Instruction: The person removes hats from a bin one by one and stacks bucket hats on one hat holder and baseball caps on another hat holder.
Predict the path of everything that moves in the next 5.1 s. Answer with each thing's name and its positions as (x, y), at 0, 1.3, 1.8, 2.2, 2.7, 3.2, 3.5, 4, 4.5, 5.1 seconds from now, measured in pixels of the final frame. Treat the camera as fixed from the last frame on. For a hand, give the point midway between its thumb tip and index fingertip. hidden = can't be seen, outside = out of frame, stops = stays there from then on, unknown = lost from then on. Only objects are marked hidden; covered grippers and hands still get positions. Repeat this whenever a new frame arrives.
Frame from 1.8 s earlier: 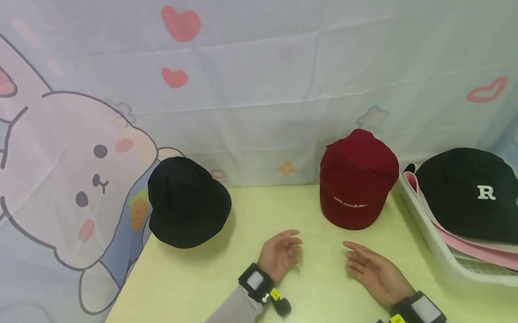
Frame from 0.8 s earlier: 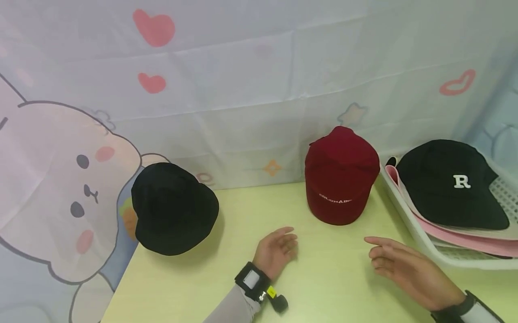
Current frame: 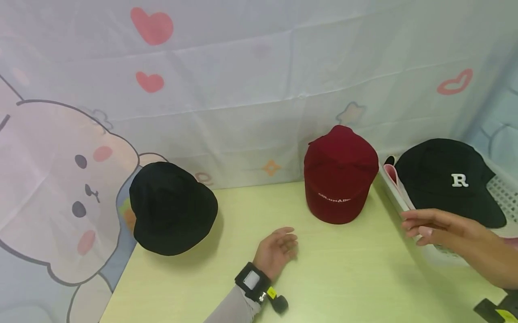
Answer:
black baseball cap with white R: (448, 180) (448, 180) (448, 180) (448, 180) (448, 180) (444, 178) (444, 178) (444, 175) (443, 170) (444, 165)
right hand: (405, 217) (421, 178) (420, 191) (419, 198) (422, 206) (423, 208) (422, 208) (420, 201) (422, 194) (432, 187)

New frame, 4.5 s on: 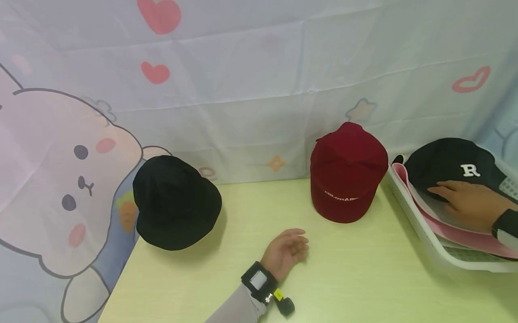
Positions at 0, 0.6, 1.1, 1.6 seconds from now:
black baseball cap with white R: (456, 170) (456, 166) (457, 159) (461, 150)
right hand: (431, 195) (442, 188) (449, 177) (456, 163)

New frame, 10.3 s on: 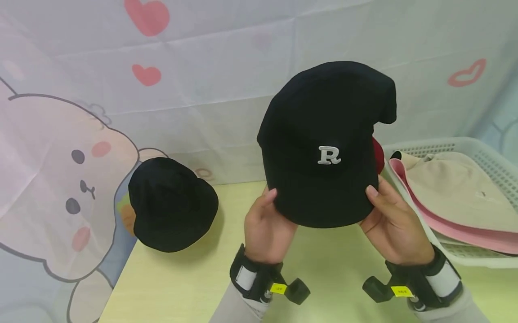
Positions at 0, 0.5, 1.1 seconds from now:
black baseball cap with white R: (325, 144) (343, 133) (355, 117)
left hand: (287, 176) (306, 180) (315, 164)
right hand: (361, 175) (377, 164) (383, 154)

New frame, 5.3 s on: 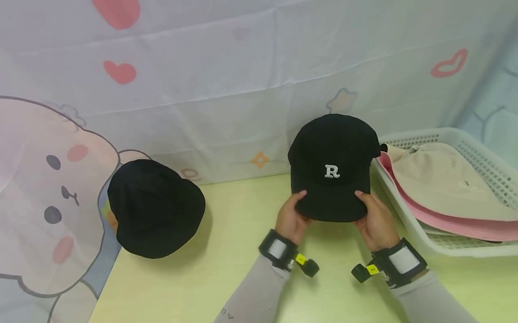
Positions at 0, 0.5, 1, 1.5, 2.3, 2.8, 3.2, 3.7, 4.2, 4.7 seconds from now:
left hand: (309, 190) (309, 193) (310, 194) (304, 190) (297, 195) (295, 202) (296, 209) (297, 219) (299, 227) (301, 233)
right hand: (354, 188) (352, 190) (351, 191) (355, 189) (363, 191) (360, 199) (358, 207) (356, 218) (357, 226) (361, 237)

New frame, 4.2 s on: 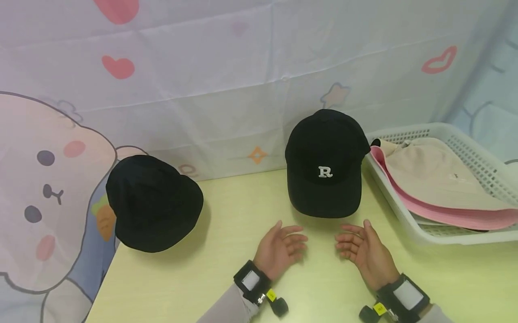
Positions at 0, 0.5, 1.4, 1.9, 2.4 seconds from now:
left hand: (296, 220) (298, 226) (299, 227) stops
right hand: (352, 219) (355, 229) (360, 229) (391, 218) (424, 209)

